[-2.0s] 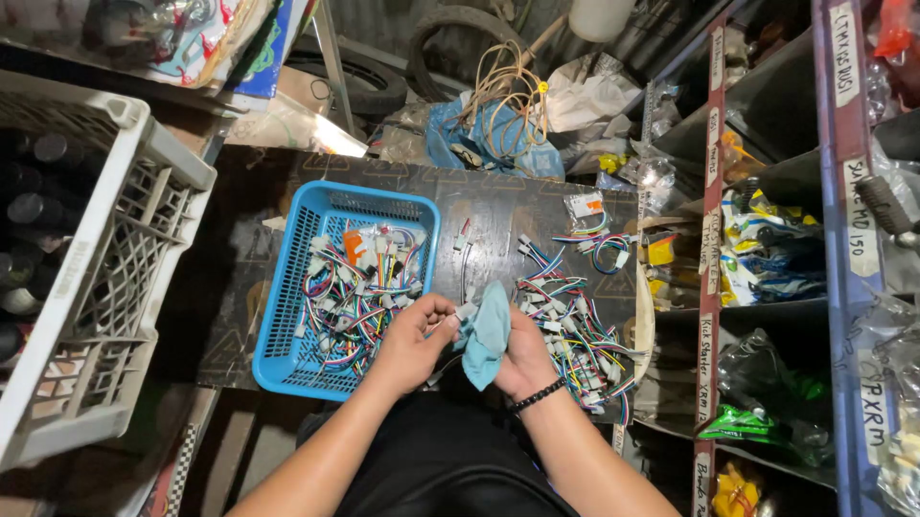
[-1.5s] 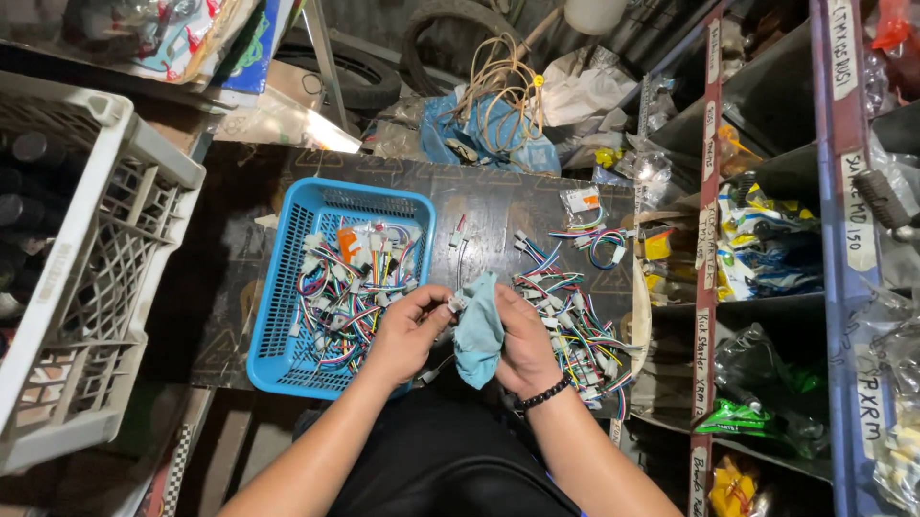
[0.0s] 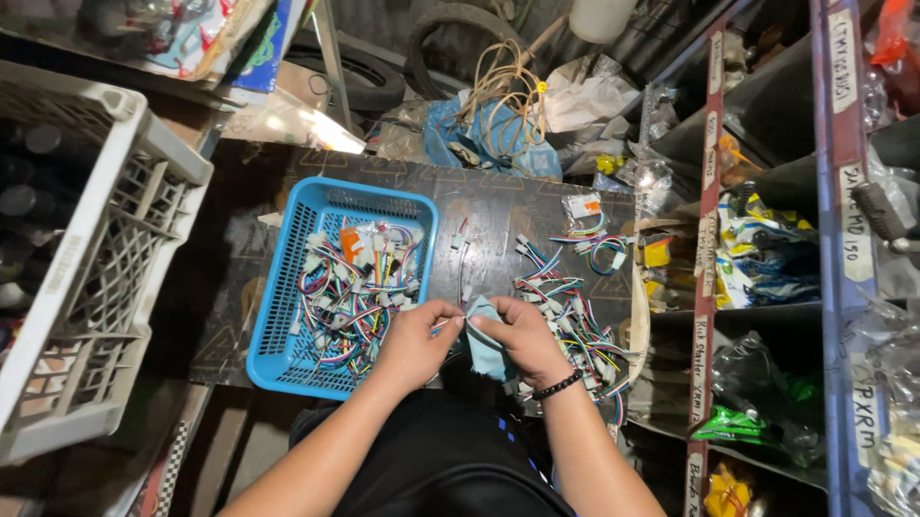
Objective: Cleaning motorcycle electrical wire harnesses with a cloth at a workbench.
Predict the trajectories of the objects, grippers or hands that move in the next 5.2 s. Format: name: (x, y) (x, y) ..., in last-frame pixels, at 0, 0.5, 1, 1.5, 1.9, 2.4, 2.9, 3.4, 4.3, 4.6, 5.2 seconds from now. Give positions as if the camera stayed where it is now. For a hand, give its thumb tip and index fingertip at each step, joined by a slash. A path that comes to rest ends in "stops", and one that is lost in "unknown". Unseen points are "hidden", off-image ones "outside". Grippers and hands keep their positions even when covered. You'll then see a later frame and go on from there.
light blue cloth: (486, 342) (490, 329) (469, 336) (478, 337) (483, 328) (477, 329) (434, 346) (441, 351) (539, 372) (546, 380) (545, 367)
wire harness with white connector: (457, 316) (449, 297) (457, 308) (464, 318) (472, 316) (469, 312) (413, 318) (403, 309) hidden hidden hidden
left hand: (459, 323)/(465, 317) (447, 308)/(451, 297) (458, 314)/(460, 311) (467, 324)/(470, 331) (468, 333)/(470, 340) (457, 338)/(461, 338) (420, 338)/(423, 339) (424, 340)/(407, 344) (535, 339)/(528, 332) (548, 343)/(545, 331) (539, 331)/(540, 328)
right hand: (474, 321)/(480, 317) (501, 298)/(496, 297) (467, 307)/(463, 307) (478, 303)/(477, 308) (492, 296)/(491, 300) (486, 295)/(485, 300) (436, 310)/(432, 324) (442, 309)/(438, 329) (558, 332)/(547, 347) (561, 341)/(558, 338) (549, 329)/(547, 322)

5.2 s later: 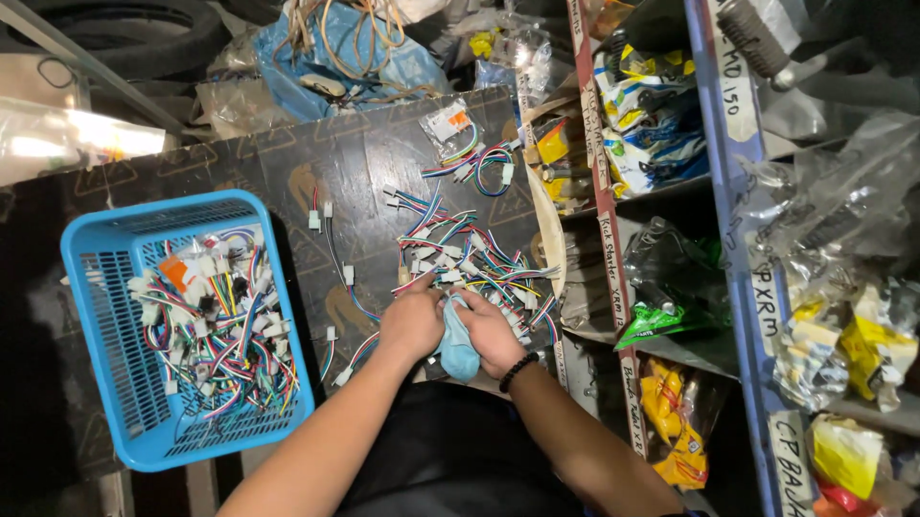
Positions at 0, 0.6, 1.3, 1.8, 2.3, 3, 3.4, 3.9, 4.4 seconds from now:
light blue cloth: (457, 342) (452, 340) (390, 355) (322, 358) (333, 348) (330, 363) (330, 364) (324, 371) (327, 382)
wire harness with large white connector: (438, 287) (433, 283) (361, 293) (304, 333) (296, 322) (286, 326) (303, 331) (300, 331) (307, 337)
left hand: (438, 307)/(443, 298) (444, 298)/(445, 290) (364, 313)/(360, 299) (310, 344)/(313, 332) (282, 336)/(304, 349) (273, 339)/(302, 344) (299, 344)/(321, 357) (291, 339)/(316, 357) (299, 357)/(312, 374)
right hand: (448, 302)/(448, 289) (443, 296)/(442, 281) (387, 314)/(386, 299) (299, 326)/(296, 316) (330, 291)/(310, 304) (326, 311)/(310, 309) (320, 315)/(309, 317) (311, 330)/(303, 319) (312, 340)/(297, 336)

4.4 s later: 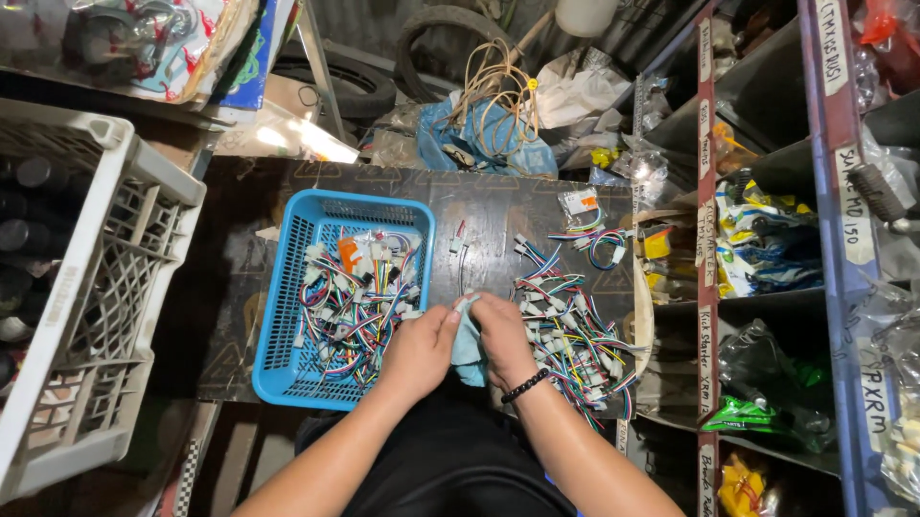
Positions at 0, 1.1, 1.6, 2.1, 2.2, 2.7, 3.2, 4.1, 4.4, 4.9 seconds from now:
light blue cloth: (467, 342) (486, 330) (474, 337) (472, 335) (468, 339) (468, 340) (476, 338) (477, 342) (501, 330) (473, 352)
left hand: (453, 315)/(450, 337) (454, 313)/(454, 310) (455, 313)/(463, 330) (436, 310)/(455, 332) (437, 311)/(456, 334) (446, 310)/(460, 331) (450, 312)/(470, 326) (466, 329)/(471, 357) (458, 326)/(471, 344) (458, 322)/(464, 352)
right hand: (466, 306)/(456, 299) (489, 287)/(474, 281) (476, 295)/(466, 291) (488, 284)/(473, 288) (483, 288)/(466, 294) (473, 296)/(465, 298) (487, 296)/(483, 301) (476, 297)/(468, 304) (529, 285)/(512, 302) (473, 299)/(464, 308)

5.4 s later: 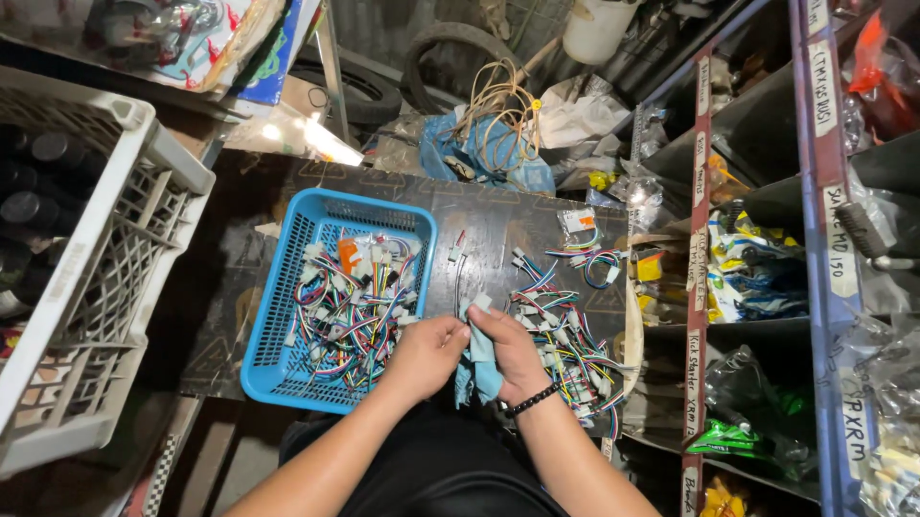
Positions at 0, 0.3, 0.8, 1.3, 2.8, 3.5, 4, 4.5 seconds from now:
light blue cloth: (482, 359) (485, 359) (482, 359) (469, 346) (475, 319) (464, 316) (408, 330) (483, 338)
wire harness with large white connector: (479, 307) (485, 311) (488, 312) (473, 303) (448, 312) (486, 283) (388, 281) hidden
left hand: (464, 334)/(466, 346) (468, 341)/(471, 353) (470, 337)/(466, 357) (457, 326)/(460, 338) (450, 312)/(458, 324) (455, 331)/(451, 345) (390, 315)/(374, 293) (460, 329)/(464, 314)
right hand: (475, 311)/(470, 312) (479, 312)/(476, 314) (473, 309)/(476, 314) (472, 316)/(463, 305) (515, 288)/(508, 300) (483, 282)/(482, 297) (406, 289)/(415, 316) (491, 305)/(489, 321)

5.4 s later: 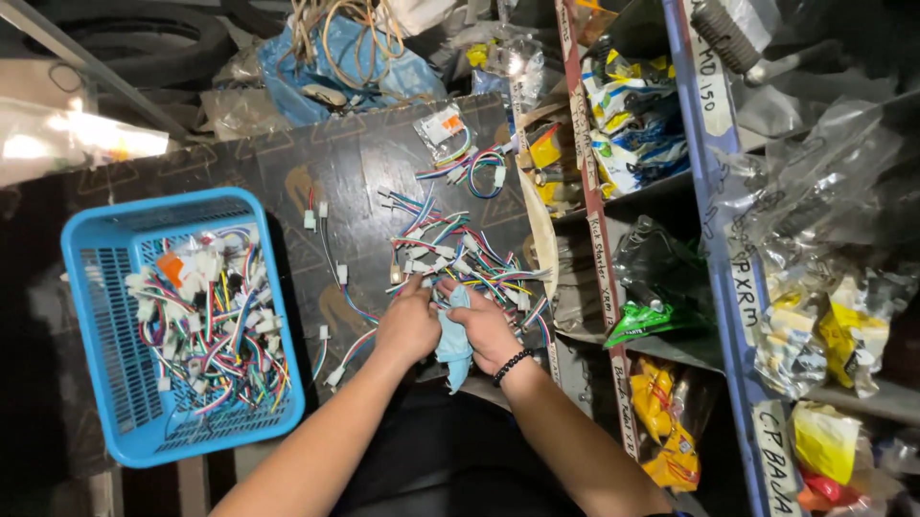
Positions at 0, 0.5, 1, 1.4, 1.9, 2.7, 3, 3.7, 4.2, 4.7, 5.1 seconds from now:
light blue cloth: (453, 336) (444, 332) (433, 324) (391, 339) (342, 344) (326, 358) (337, 361) (323, 358) (325, 353) (329, 371) (323, 364)
wire harness with small white connector: (430, 286) (427, 290) (407, 286) (369, 287) (323, 306) (306, 313) (314, 322) (296, 323) (291, 315) (295, 325) (296, 329)
left hand: (431, 307)/(431, 297) (425, 309)/(420, 296) (415, 302)/(412, 282) (363, 299)/(366, 285) (317, 333)/(312, 303) (301, 330)/(302, 311) (310, 338)/(313, 323) (290, 342)/(295, 328) (285, 329)/(289, 315) (287, 341)/(292, 329) (299, 344)/(301, 329)
right hand: (448, 317)/(445, 278) (434, 309)/(433, 276) (425, 301)/(423, 272) (381, 303)/(374, 280) (356, 279)/(322, 291) (314, 300)/(298, 301) (327, 304)/(323, 306) (330, 281)/(299, 303) (312, 295)/(311, 293) (307, 313)/(305, 307) (306, 298)/(300, 313)

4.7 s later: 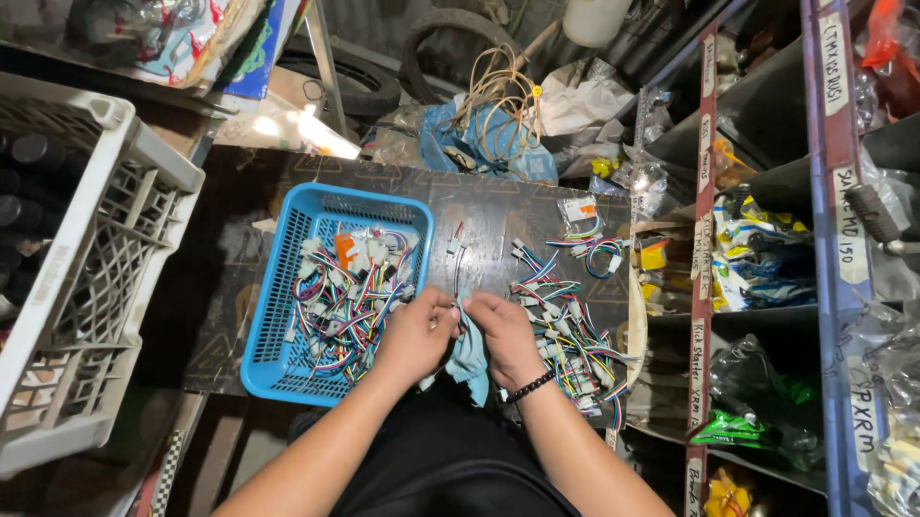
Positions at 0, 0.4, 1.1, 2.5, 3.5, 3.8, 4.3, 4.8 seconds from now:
light blue cloth: (469, 353) (474, 344) (471, 354) (473, 329) (466, 348) (454, 352) (455, 351) (435, 355)
wire harness with small white connector: (457, 307) (463, 309) (458, 306) (448, 314) (445, 316) (432, 312) (434, 312) (412, 315)
left hand: (453, 316)/(453, 310) (463, 321)/(463, 311) (458, 324)/(454, 325) (431, 333)/(435, 331) (443, 332)/(442, 331) (431, 322)/(435, 321) (436, 321)/(438, 324) (413, 320)/(418, 327)
right hand: (469, 301)/(465, 297) (480, 288)/(470, 298) (465, 303)/(463, 304) (492, 289)/(479, 291) (466, 304)/(459, 302) (448, 312)/(443, 311) (448, 309)/(447, 308) (428, 313)/(424, 312)

